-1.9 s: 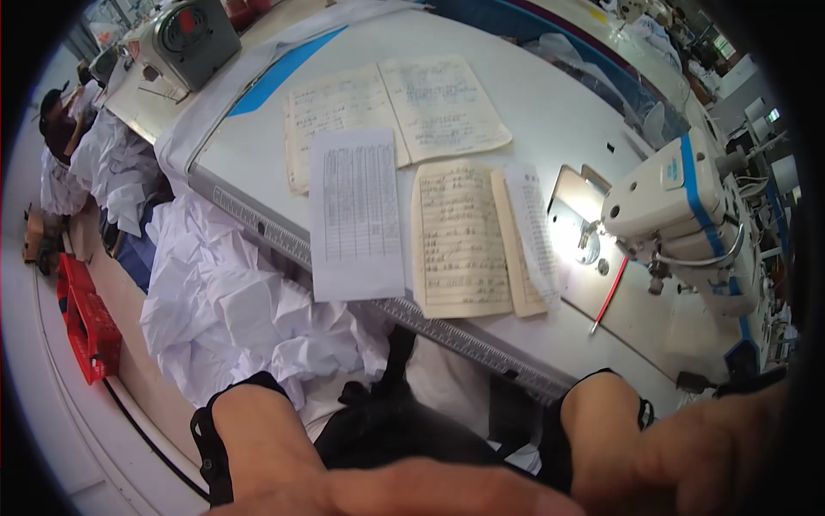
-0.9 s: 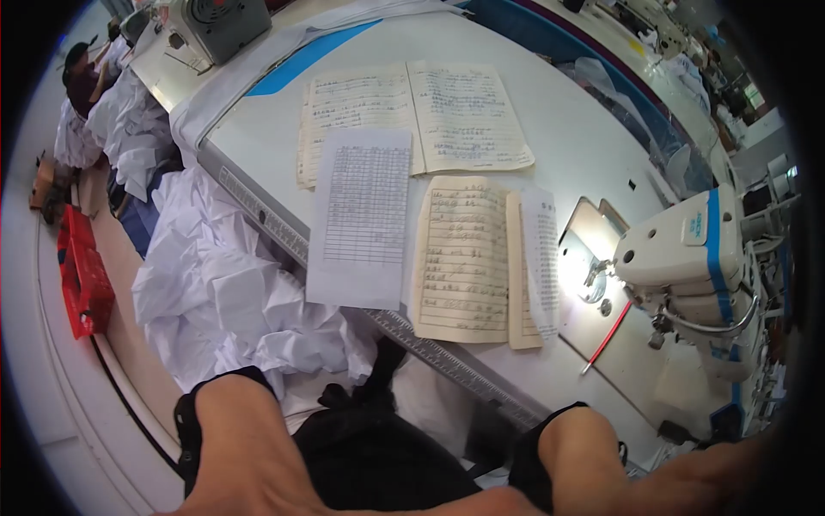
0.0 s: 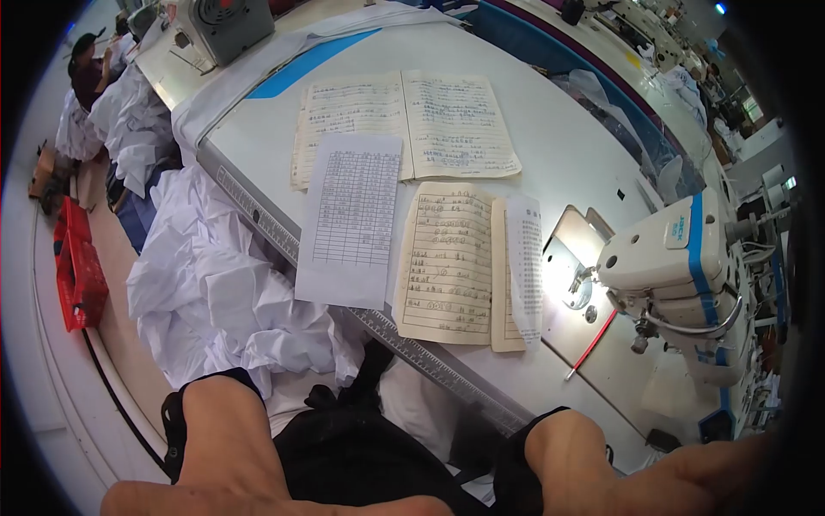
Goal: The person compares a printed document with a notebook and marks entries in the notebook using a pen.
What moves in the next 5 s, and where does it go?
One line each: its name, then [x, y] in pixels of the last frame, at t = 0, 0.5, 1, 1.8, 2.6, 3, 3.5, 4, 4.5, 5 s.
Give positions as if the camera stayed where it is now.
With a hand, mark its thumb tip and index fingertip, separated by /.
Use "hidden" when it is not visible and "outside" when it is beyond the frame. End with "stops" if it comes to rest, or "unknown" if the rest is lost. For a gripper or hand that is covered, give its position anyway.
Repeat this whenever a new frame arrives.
blue and white pen: hidden hidden hidden hidden hidden [531, 318] [545, 282] [546, 280] [547, 278] [540, 281]

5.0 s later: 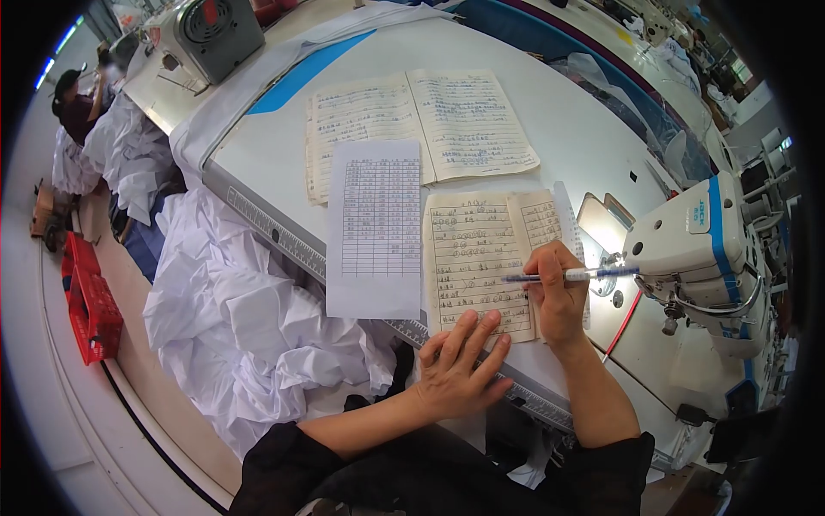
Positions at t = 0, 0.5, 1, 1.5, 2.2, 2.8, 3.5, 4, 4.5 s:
blue and white pen: [572, 275] [516, 288] [511, 292] [521, 285] [587, 264] stops
right hand: [542, 251]/[528, 273] [468, 278]/[475, 277] [465, 281]/[472, 281] [477, 274]/[484, 280] [572, 238]/[554, 247] [568, 237]/[548, 246] [566, 240]/[544, 249] unknown

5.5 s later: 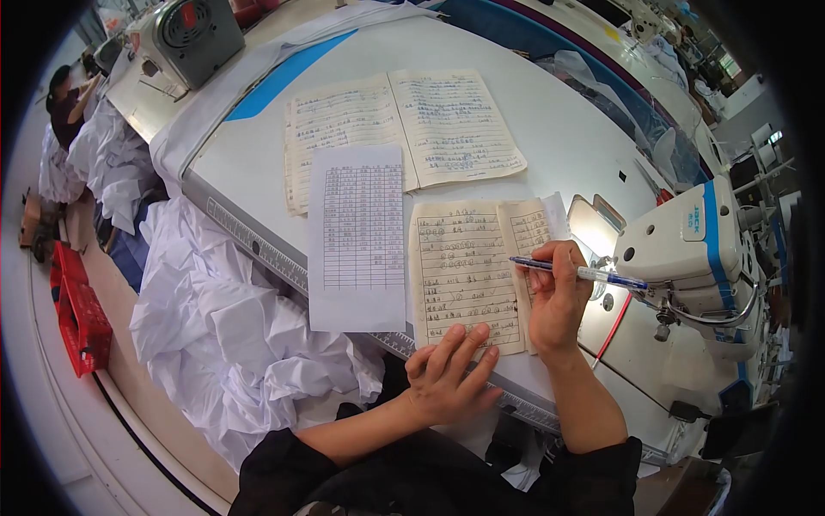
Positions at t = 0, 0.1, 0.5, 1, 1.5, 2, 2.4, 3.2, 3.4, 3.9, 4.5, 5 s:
blue and white pen: [579, 272] [581, 270] [584, 270] [568, 279] [564, 279] [566, 280] [575, 277] [579, 294] [572, 296] stops
left hand: [497, 385]/[491, 348] [497, 385]/[491, 349] [497, 385]/[490, 351] [497, 386]/[490, 351] [496, 387]/[491, 349] [497, 387]/[492, 350] [497, 387]/[491, 349] [494, 343]/[505, 318] stops
right hand: [562, 246]/[541, 260] [562, 245]/[542, 259] [565, 241]/[544, 254] [539, 252]/[522, 253] [517, 258]/[521, 252] [520, 259]/[521, 251] [533, 255]/[531, 244] [528, 280]/[537, 286] [520, 283]/[532, 287] stops

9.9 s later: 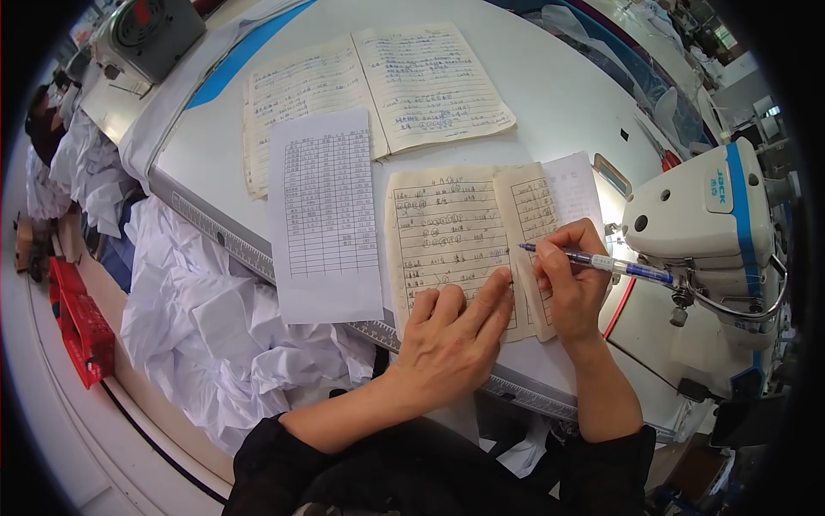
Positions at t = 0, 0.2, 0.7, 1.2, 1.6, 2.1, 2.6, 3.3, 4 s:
blue and white pen: [597, 262] [592, 266] [585, 274] [583, 272] [585, 270] [581, 276] [575, 276] [578, 296] [574, 314]
small yellowed notebook with ruled entries: [469, 252] [469, 251] [485, 264] stops
left hand: [480, 328]/[504, 295] [480, 332]/[504, 299] [420, 405]/[433, 401] [379, 320]/[386, 287] [341, 390]/[342, 377] [344, 435]/[342, 429] [357, 446]/[345, 427] [374, 424]/[350, 402] [351, 361]/[330, 361]
right hand: [543, 243]/[547, 249] [540, 242]/[542, 244] [533, 244]/[531, 235] [531, 245]/[530, 236] [535, 246]/[534, 238] [533, 257]/[530, 249] [524, 261]/[524, 252] [527, 275]/[529, 262] [524, 286]/[529, 273]

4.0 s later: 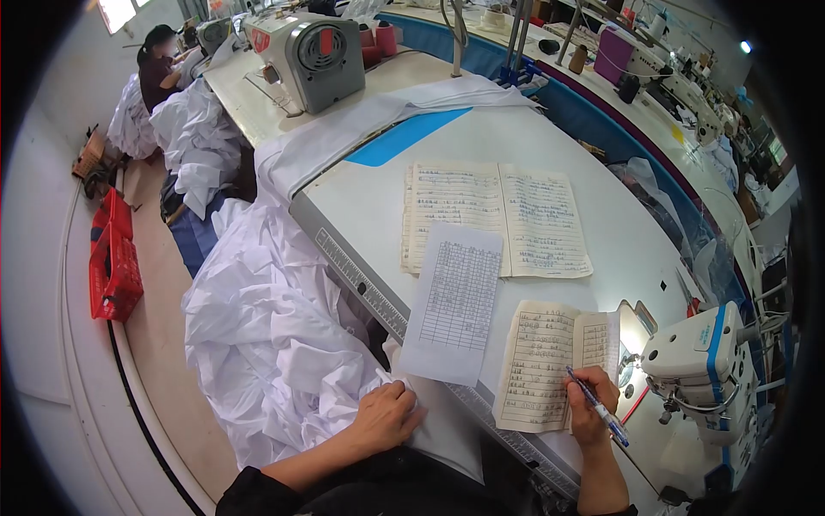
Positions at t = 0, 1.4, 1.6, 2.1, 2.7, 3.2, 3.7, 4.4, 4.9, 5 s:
left hand: [425, 413]/[406, 409] [416, 394]/[402, 406] [420, 394]/[408, 404] [424, 392]/[409, 402] [426, 392]/[412, 402] [426, 393]/[413, 402] [427, 393]/[414, 401] [427, 393]/[414, 401] [404, 409]/[396, 416] [434, 416]/[425, 416]

